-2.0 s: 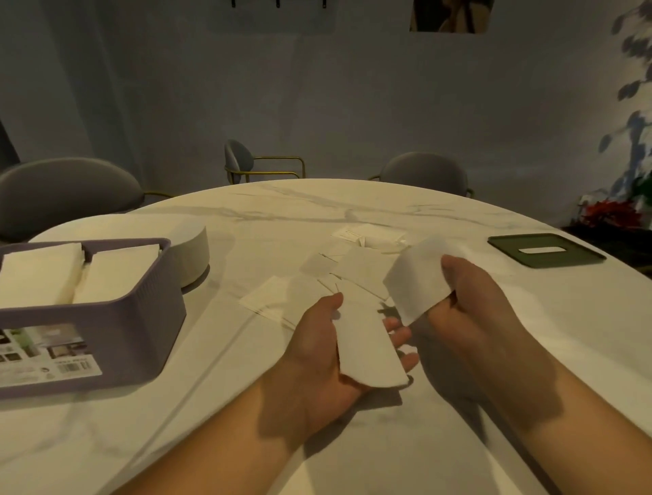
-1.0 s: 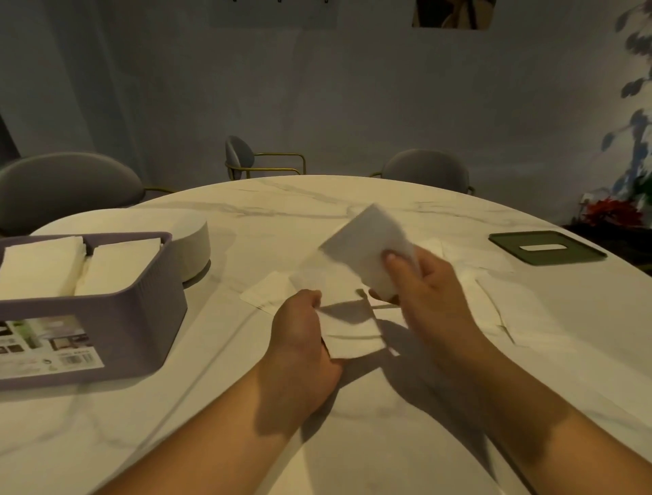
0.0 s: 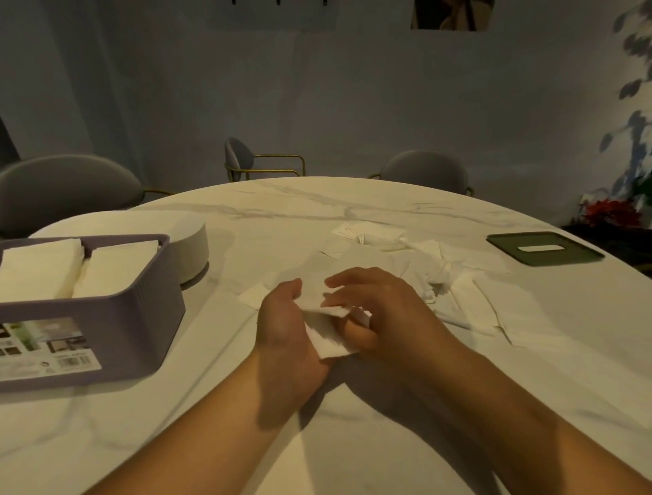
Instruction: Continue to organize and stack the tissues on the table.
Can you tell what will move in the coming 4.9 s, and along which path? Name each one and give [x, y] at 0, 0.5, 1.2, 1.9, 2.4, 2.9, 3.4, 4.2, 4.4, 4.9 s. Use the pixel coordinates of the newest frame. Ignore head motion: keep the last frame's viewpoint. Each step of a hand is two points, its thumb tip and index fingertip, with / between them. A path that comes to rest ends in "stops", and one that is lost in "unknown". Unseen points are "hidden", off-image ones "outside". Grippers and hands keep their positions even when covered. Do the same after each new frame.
stack of white tissues: [328, 335] [269, 297] [296, 305] [337, 354] [341, 344] [339, 343] [323, 316] [328, 319] stops
white tissue: hidden [390, 276] [380, 268] [326, 291] [348, 296] [333, 317] hidden hidden hidden hidden
white tissue: hidden hidden hidden hidden [388, 264] [388, 264] [385, 276] [412, 296] [420, 290] [420, 299]
left hand: [308, 278]/[343, 281] [249, 269]/[276, 264] [273, 266]/[301, 271] [315, 248]/[361, 272] [316, 281]/[349, 287] [324, 280]/[349, 288] [300, 284]/[312, 282] [304, 287]/[318, 284] [305, 285]/[323, 285] [306, 281]/[319, 280]
right hand: [326, 313]/[308, 298] [385, 306]/[373, 304] [395, 265]/[403, 254] [307, 303]/[304, 285] [350, 297]/[340, 290] [337, 308]/[317, 310] [412, 281]/[394, 280] [429, 290]/[430, 286] [443, 283]/[444, 283] [435, 273]/[440, 276]

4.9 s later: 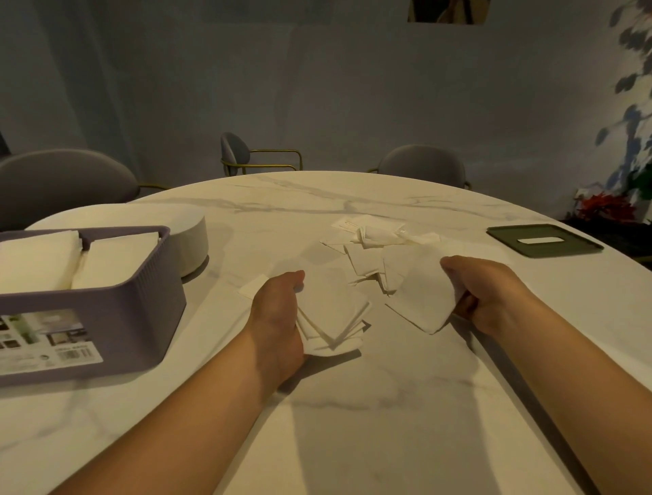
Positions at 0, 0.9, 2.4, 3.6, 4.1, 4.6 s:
stack of white tissues: [331, 311] [339, 319] [348, 314] [342, 312] [329, 310] [331, 307]
white tissue: [423, 291] [330, 277] hidden hidden hidden hidden
white tissue: hidden hidden hidden hidden [446, 297] [433, 266]
left hand: [309, 273]/[321, 272] [330, 270]/[343, 268] [292, 241]/[355, 255] [330, 270]/[352, 271] [320, 281]/[330, 279] [317, 280]/[331, 274]
right hand: [437, 265]/[443, 268] [355, 287]/[335, 259] [374, 284]/[356, 274] [371, 289]/[343, 290] [449, 308]/[456, 299] [435, 266]/[440, 268]

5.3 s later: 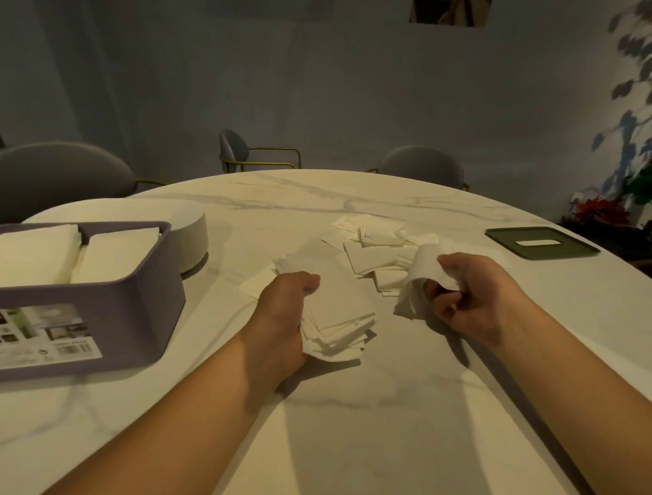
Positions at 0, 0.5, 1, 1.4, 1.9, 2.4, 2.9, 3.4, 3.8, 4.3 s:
stack of white tissues: [334, 306] [342, 316] [327, 271] [357, 274] [363, 292] [360, 293] [365, 291] [363, 289] [360, 282] [359, 284]
white tissue: [423, 278] [346, 275] hidden hidden hidden hidden hidden hidden hidden hidden
left hand: [324, 279]/[335, 273] [327, 240]/[361, 258] [317, 247]/[331, 248] [331, 275]/[314, 235] [353, 261]/[325, 219] [324, 254]/[340, 251] [330, 246]/[337, 244] [311, 275]/[321, 270] [353, 283]/[332, 232] [348, 288]/[323, 221]
right hand: [432, 262]/[432, 269] [355, 282]/[338, 270] [338, 284]/[341, 267] [390, 253]/[399, 230] [369, 267]/[381, 228] [357, 281]/[369, 231] [371, 280]/[386, 229] [380, 272]/[382, 248] [385, 261]/[389, 231] [392, 257]/[383, 254]

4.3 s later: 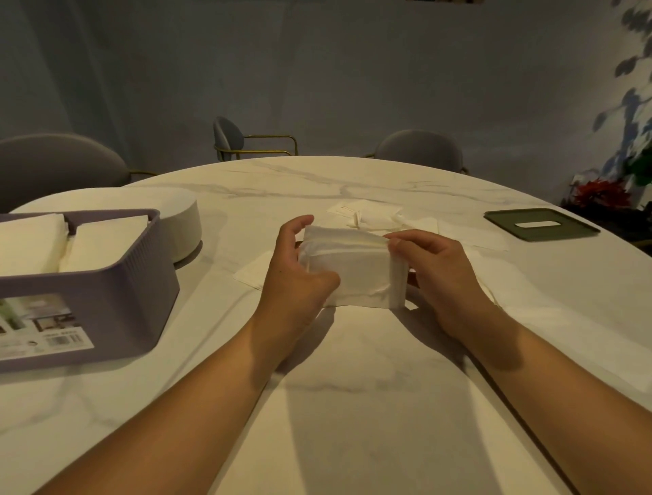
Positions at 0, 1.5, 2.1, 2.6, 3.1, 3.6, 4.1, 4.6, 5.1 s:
stack of white tissues: [354, 268] [358, 275] [360, 281] [362, 270] [370, 265] [365, 297] [361, 312] [347, 297] [333, 255]
white tissue: hidden hidden hidden hidden hidden [372, 228] [429, 230] [337, 260] hidden
left hand: [344, 273]/[316, 205] [312, 228]/[332, 225] [342, 271]/[344, 244] [349, 271]/[329, 227] [376, 252]/[373, 232] [365, 271]/[372, 257] [362, 287]/[356, 268] [320, 265]/[337, 252] [327, 254]/[308, 232]
right hand: [388, 241]/[379, 238] [362, 271]/[368, 229] [372, 251]/[368, 245] [382, 253]/[389, 224] [375, 214]/[392, 191] [391, 216]/[377, 233] [449, 212]/[442, 213] [359, 263]/[342, 255] [348, 247]/[357, 229]

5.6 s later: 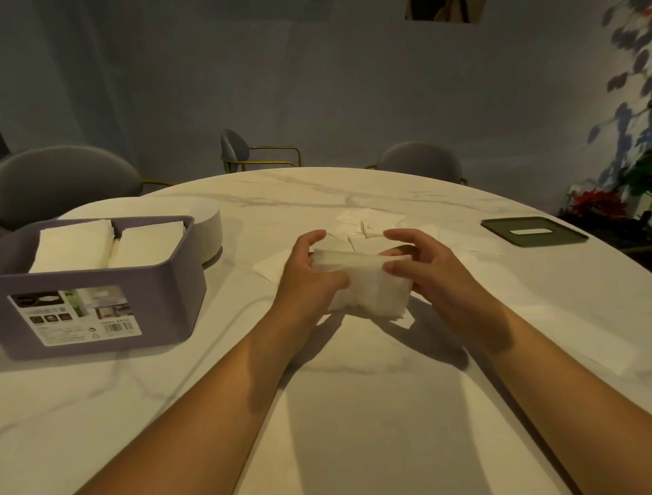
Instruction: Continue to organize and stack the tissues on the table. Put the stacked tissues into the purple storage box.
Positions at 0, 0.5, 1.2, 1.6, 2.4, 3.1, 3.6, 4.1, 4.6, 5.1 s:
stack of white tissues: [363, 283] [368, 283] [378, 294] [307, 256] [133, 219] [144, 226] [165, 247] [157, 240] stops
stack of white tissues: hidden hidden hidden hidden hidden hidden hidden hidden [510, 280] [476, 260]
left hand: [349, 275]/[329, 224] [343, 272]/[332, 227] [376, 266]/[382, 267] [290, 209]/[292, 205] [116, 212]/[120, 193] [141, 243]/[144, 213] [151, 261]/[168, 239] [328, 222]/[326, 211] [371, 275]/[373, 267] [384, 280]/[384, 262]
right hand: [380, 256]/[382, 226] [369, 286]/[379, 232] [385, 249]/[395, 229] [324, 212]/[324, 229] [148, 216]/[165, 223] [137, 240]/[159, 215] [166, 249]/[173, 238] [333, 280]/[328, 267] [421, 299]/[419, 279] [465, 284]/[464, 264]

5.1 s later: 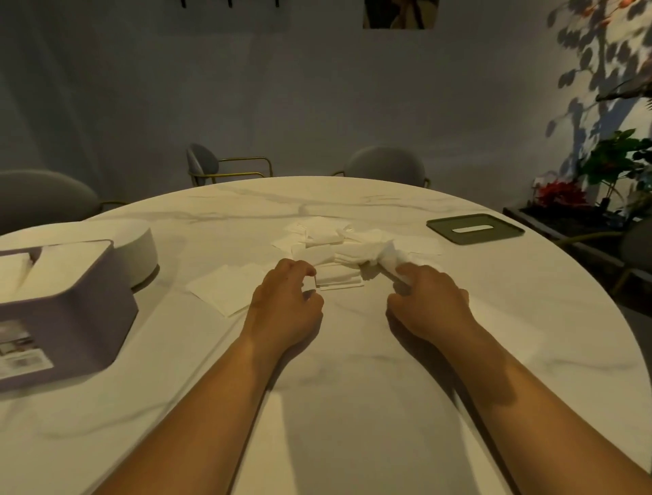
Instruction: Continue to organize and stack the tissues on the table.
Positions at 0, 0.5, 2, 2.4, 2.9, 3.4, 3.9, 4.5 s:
stack of white tissues: [399, 263] [440, 248] [332, 289] [374, 306] [374, 307] [333, 298] [267, 269] [268, 269]
white tissue: [507, 329] hidden [444, 312] [445, 270] [419, 257] [322, 282] hidden hidden
white tissue: hidden hidden hidden hidden hidden hidden [344, 233] [320, 233]
left hand: [315, 290]/[317, 271] [332, 271]/[324, 245] [309, 253]/[320, 261] [336, 257]/[368, 266] [339, 256]/[367, 266] [319, 254]/[334, 259] [240, 249]/[253, 245] [239, 245]/[255, 257]
right hand: [393, 287]/[395, 268] [425, 253]/[443, 242] [421, 283]/[414, 282] [474, 255]/[451, 252] [442, 238]/[451, 231] [351, 294]/[343, 299] [338, 240]/[339, 221] [308, 235]/[325, 228]

